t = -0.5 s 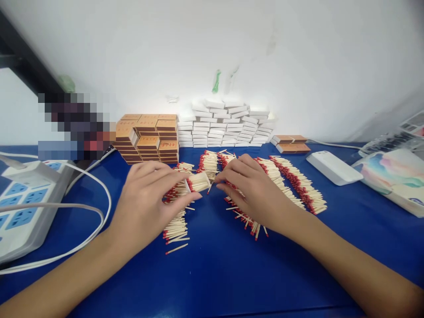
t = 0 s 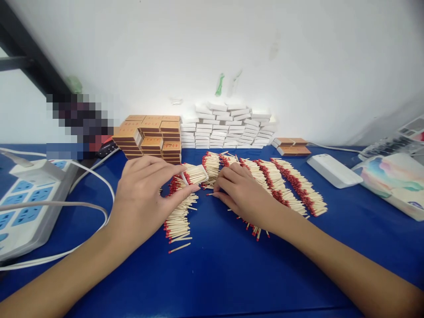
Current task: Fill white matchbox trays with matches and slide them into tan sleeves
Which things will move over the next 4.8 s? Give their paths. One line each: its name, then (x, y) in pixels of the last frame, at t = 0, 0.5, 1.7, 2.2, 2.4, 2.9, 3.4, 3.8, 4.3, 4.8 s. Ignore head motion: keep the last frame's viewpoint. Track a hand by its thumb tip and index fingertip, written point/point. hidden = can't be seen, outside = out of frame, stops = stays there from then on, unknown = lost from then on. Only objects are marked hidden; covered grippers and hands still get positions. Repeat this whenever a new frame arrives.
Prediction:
white matchbox tray: (195, 175) (197, 176) (200, 185) (210, 195) (198, 176) (199, 178) (200, 180) (198, 181) (209, 196) (195, 178)
left hand: (194, 183)/(187, 172) (195, 185)/(189, 173) (201, 197)/(194, 182) (210, 208)/(203, 189) (198, 186)/(190, 172) (197, 188)/(190, 173) (198, 190)/(191, 175) (196, 190)/(190, 177) (208, 207)/(202, 189) (196, 185)/(188, 172)
right hand: (216, 190)/(217, 193) (216, 190)/(216, 193) (225, 184)/(224, 190) (219, 190)/(216, 191) (221, 187)/(217, 188) (216, 193)/(214, 194) (214, 194)/(217, 196) (221, 189)/(222, 194) (215, 194)/(214, 196) (218, 192)/(212, 189)

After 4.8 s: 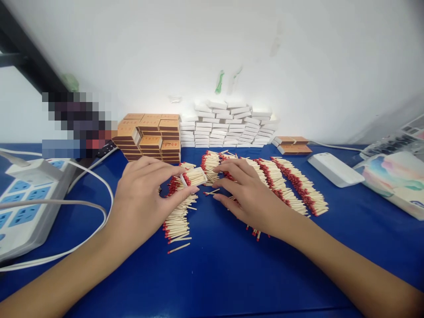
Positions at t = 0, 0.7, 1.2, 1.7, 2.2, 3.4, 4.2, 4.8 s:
white matchbox tray: (194, 178) (195, 181) (210, 199) (198, 179) (198, 180) (208, 196) (196, 179) (197, 184)
red-tipped match: hidden hidden hidden hidden hidden hidden (213, 188) (218, 181)
left hand: (195, 185)/(187, 172) (194, 190)/(187, 175) (209, 210)/(202, 193) (196, 188)/(187, 174) (197, 189)/(189, 174) (207, 207)/(202, 190) (196, 187)/(188, 173) (197, 192)/(190, 179)
right hand: (218, 192)/(212, 189) (220, 190)/(222, 193) (216, 193)/(215, 194) (221, 188)/(210, 184) (219, 191)/(219, 193) (219, 196)/(217, 201) (220, 187)/(221, 190) (226, 181)/(229, 186)

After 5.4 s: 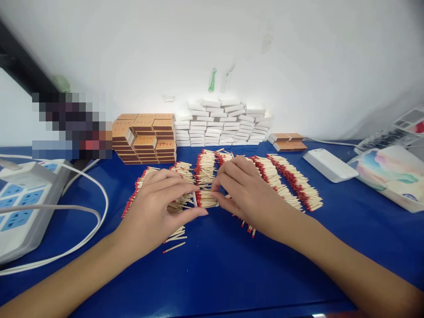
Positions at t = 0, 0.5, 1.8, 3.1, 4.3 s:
white matchbox tray: (206, 199) (206, 199) (210, 203) (208, 203) (215, 215)
left hand: (206, 212)/(199, 193) (206, 212)/(199, 192) (210, 217)/(204, 195) (207, 216)/(205, 194) (215, 234)/(210, 206)
right hand: (215, 189)/(216, 192) (215, 188)/(215, 192) (218, 192)/(219, 197) (243, 165)/(247, 172) (167, 147)/(180, 151)

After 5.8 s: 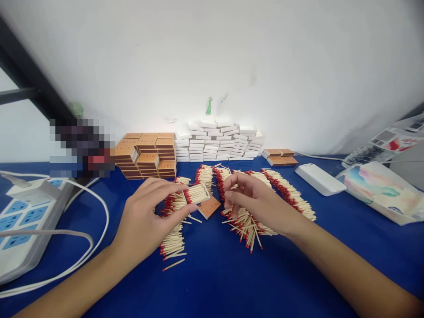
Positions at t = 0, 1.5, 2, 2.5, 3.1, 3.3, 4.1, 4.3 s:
white matchbox tray: (197, 194) (201, 203) (205, 210) (206, 212) hidden hidden hidden hidden
tan matchbox sleeve: (209, 207) (223, 205) (227, 205) (226, 206) (207, 240) (207, 244) (202, 222) (207, 229)
left hand: (194, 206)/(188, 190) (200, 214)/(195, 197) (203, 223)/(198, 202) (208, 233)/(199, 205) (221, 289)/(207, 213) (222, 296)/(213, 212) (210, 270)/(205, 205) (212, 272)/(203, 210)
right hand: (222, 194)/(226, 193) (235, 208)/(215, 191) (237, 196)/(224, 191) (230, 193)/(221, 194) (208, 202)/(192, 227) (206, 204)/(193, 238) (206, 210)/(212, 236) (208, 211)/(214, 237)

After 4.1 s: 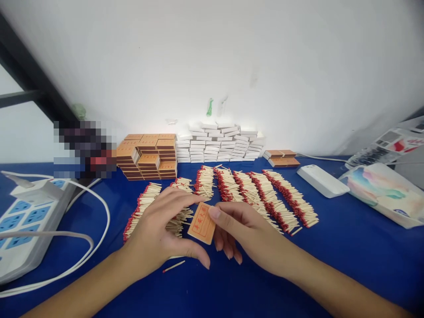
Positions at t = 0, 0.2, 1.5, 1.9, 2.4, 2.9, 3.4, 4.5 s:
tan matchbox sleeve: (203, 223) (208, 231) (270, 157) (265, 159) (265, 159) (265, 158) (261, 157) (261, 157)
white matchbox tray: hidden hidden hidden hidden hidden hidden (265, 139) (203, 219)
left hand: (211, 272)/(205, 207) (212, 274)/(204, 212) (198, 217)/(204, 201) (198, 216)/(205, 202) (198, 217)/(205, 205) (197, 217)/(204, 206) (196, 216)/(203, 206) (181, 198)/(187, 189)
right hand: (207, 212)/(212, 238) (208, 213)/(214, 239) (267, 154)/(271, 167) (260, 162)/(269, 165) (258, 163)/(266, 163) (262, 159)/(259, 161) (265, 141)/(264, 137) (212, 220)/(216, 226)

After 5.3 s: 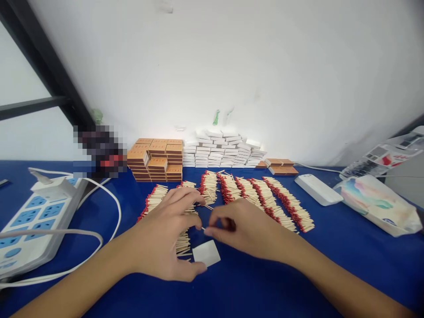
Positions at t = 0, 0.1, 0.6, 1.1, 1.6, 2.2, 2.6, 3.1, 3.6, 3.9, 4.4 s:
white matchbox tray: (206, 254) (206, 256) (208, 250) (210, 243) (210, 235) (211, 233) (210, 228) (213, 232) stops
small bunch of red-tipped matches: hidden hidden hidden (211, 210) (211, 211) (213, 214) (210, 234) (214, 241) stops
left hand: (199, 266)/(201, 236) (201, 284)/(195, 242) (199, 259)/(203, 234) (201, 251)/(199, 238) (206, 245)/(197, 233) (206, 243)/(197, 231) (209, 236)/(202, 225) (212, 239)/(206, 228) (209, 241)/(202, 232) stops
right hand: (208, 236)/(213, 238) (204, 226)/(210, 225) (209, 211)/(214, 211) (217, 210)/(219, 212) (218, 210)/(219, 212) (220, 212)/(223, 213) (222, 227)/(223, 230) (218, 229)/(219, 234) (220, 209)/(216, 208) (218, 207)/(218, 211) (214, 210)/(218, 214)

